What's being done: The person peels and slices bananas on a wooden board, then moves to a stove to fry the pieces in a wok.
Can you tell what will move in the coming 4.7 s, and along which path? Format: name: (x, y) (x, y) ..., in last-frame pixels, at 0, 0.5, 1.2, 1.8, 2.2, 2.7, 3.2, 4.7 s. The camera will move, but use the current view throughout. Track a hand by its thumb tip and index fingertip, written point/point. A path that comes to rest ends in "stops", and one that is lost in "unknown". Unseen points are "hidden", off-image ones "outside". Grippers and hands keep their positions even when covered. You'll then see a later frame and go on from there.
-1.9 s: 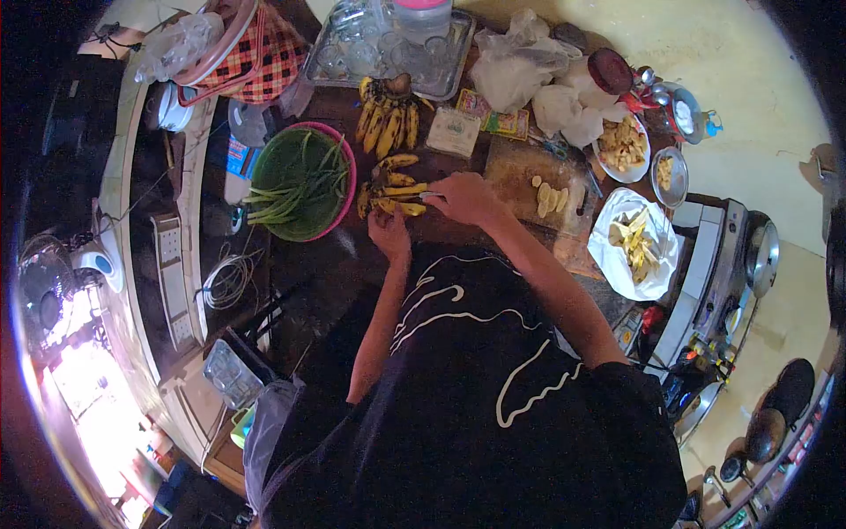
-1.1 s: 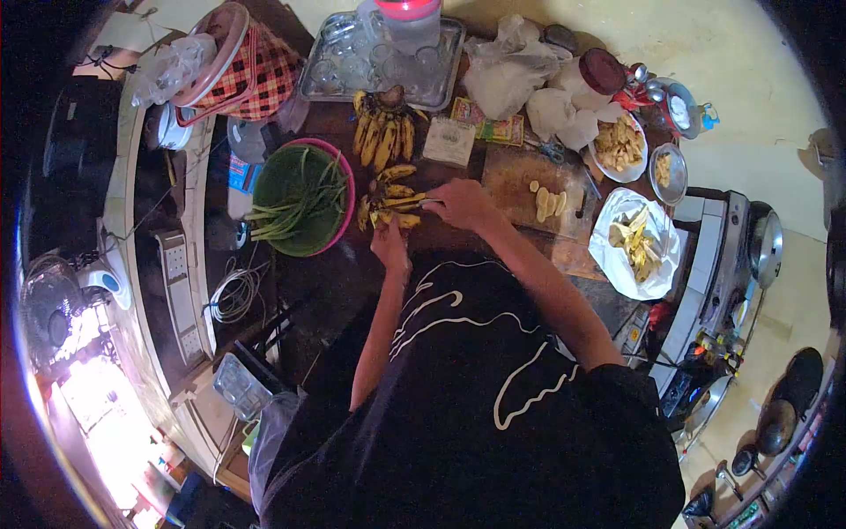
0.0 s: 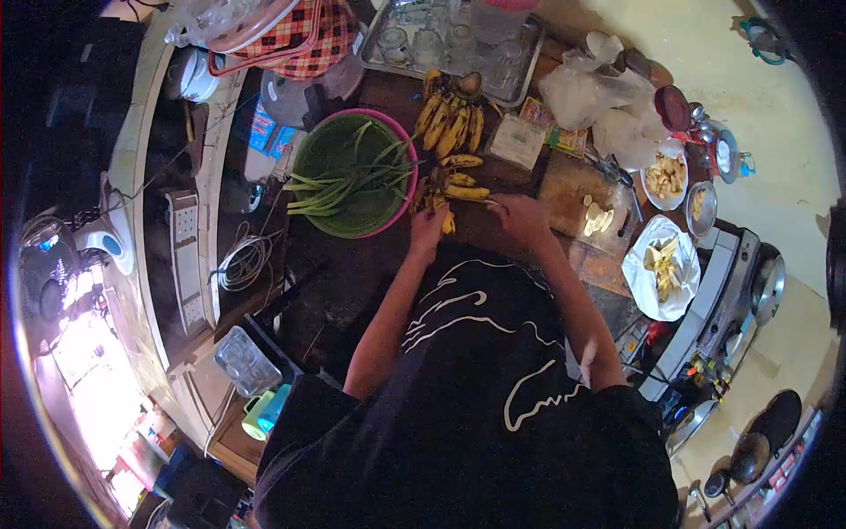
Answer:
right hand: (491, 207)/(494, 201) (491, 213)/(495, 206) (491, 226)/(493, 213) (480, 218)/(484, 206) (484, 215)/(486, 205) (483, 211)/(487, 200) (484, 211)/(487, 201) (478, 229)/(485, 233)

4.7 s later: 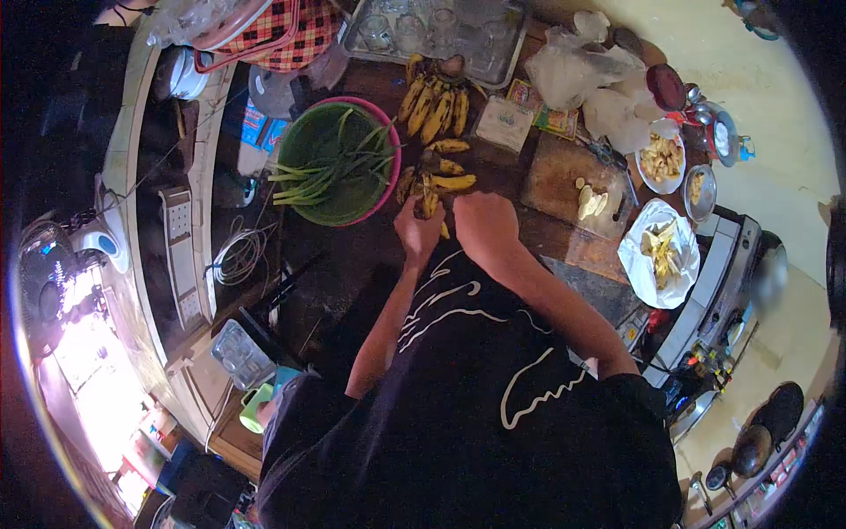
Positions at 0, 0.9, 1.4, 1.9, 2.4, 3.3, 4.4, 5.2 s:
kitchen knife: hidden (449, 200) hidden hidden hidden (659, 199) (721, 291) (736, 269)
single banana: (438, 217) (434, 217) (434, 212) (433, 211) (435, 206) (617, 222) (711, 223) (718, 281)
left hand: (439, 202)/(424, 194) (438, 205)/(423, 195) (441, 205)/(426, 196) (441, 205)/(424, 199) (446, 207)/(431, 195) (620, 233)/(623, 216) (713, 212)/(718, 204) (712, 291)/(711, 280)
right hand: (460, 212)/(468, 216) (458, 212)/(474, 218) (455, 213)/(458, 216) (454, 218)/(457, 219) (467, 216)/(473, 217) (641, 225)/(637, 228) (702, 301)/(697, 298) (721, 289)/(715, 285)

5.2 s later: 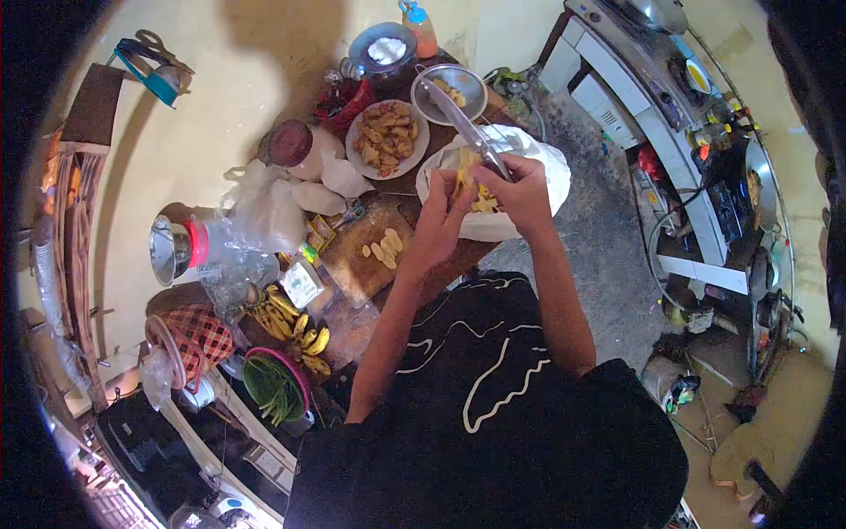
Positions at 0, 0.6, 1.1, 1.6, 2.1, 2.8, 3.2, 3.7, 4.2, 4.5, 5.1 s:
kitchen knife: (465, 127) (456, 118) (525, 122) (486, 120) (471, 121) (536, 119) (497, 142) (463, 128) (494, 122) (530, 122) (477, 138)
single banana: (465, 172) (445, 173) (377, 170) (432, 168) (453, 179) (379, 174) (432, 181) (462, 183) (429, 185) (409, 178) (456, 184)
left hand: (470, 191)/(463, 183) (442, 183)/(444, 169) (342, 177)/(363, 154) (428, 169)/(433, 159) (458, 182)/(453, 166) (352, 181)/(365, 159) (412, 175)/(419, 163) (463, 190)/(457, 171) (406, 183)/(418, 169) (384, 181)/(394, 166) (466, 196)/(450, 180)
right hand: (475, 174)/(479, 173) (466, 162)/(465, 171) (513, 160)/(512, 163) (492, 164)/(489, 170) (474, 166)/(471, 174) (524, 163)/(521, 166) (505, 173)/(511, 172) (473, 173)/(474, 174) (491, 170)/(490, 175) (520, 170)/(516, 173) (477, 192)/(483, 184)

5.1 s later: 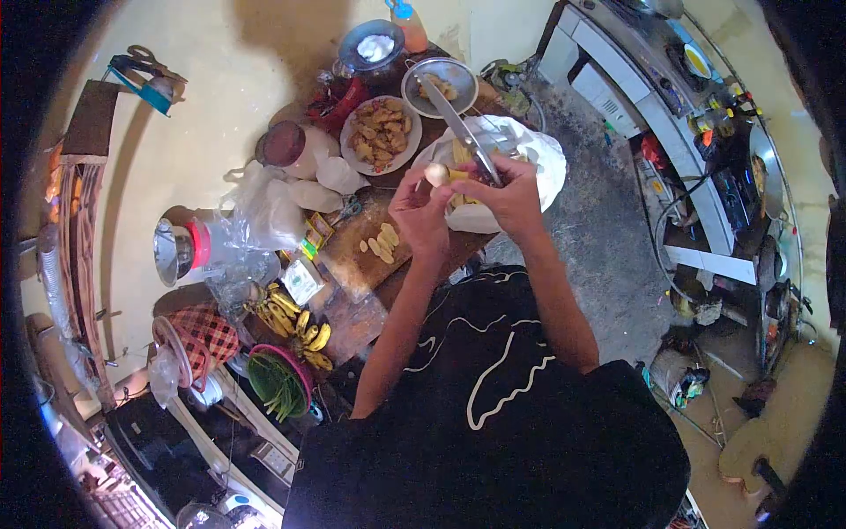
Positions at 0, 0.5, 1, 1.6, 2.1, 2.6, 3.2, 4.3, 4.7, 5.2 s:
kitchen knife: (457, 127) (456, 127) (534, 106) (484, 179) (482, 184) (490, 166) (444, 188) (360, 272) stops
single banana: (439, 175) (433, 180) (431, 170) (434, 169) (434, 168) (443, 171) (380, 249) (351, 271) stops
left hand: (450, 186)/(434, 171) (424, 182)/(428, 172) (425, 172)/(424, 162) (433, 169)/(432, 165) (435, 167)/(433, 164) (441, 171)/(445, 166) (382, 248)/(374, 246) (343, 263)/(340, 262) stops
right hand: (459, 182)/(466, 173) (465, 176)/(469, 176) (523, 148)/(520, 156) (506, 214)/(509, 224) (498, 217)/(501, 224) (499, 190)/(500, 197) (467, 216)/(472, 225) (371, 287)/(381, 282) (370, 292)/(379, 286) (367, 294)/(376, 289)

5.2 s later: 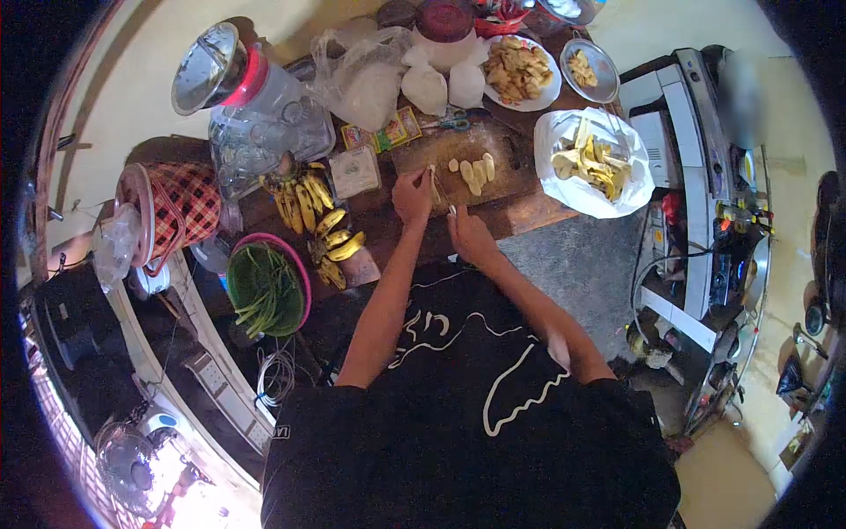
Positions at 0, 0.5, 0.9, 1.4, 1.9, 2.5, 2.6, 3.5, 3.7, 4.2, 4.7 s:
left hand: (427, 171)/(421, 171) (426, 171)/(420, 171) (430, 172)/(420, 172) (429, 176)/(420, 170) (427, 176)/(420, 176) (432, 179)/(422, 174) (430, 181)/(420, 175) stops

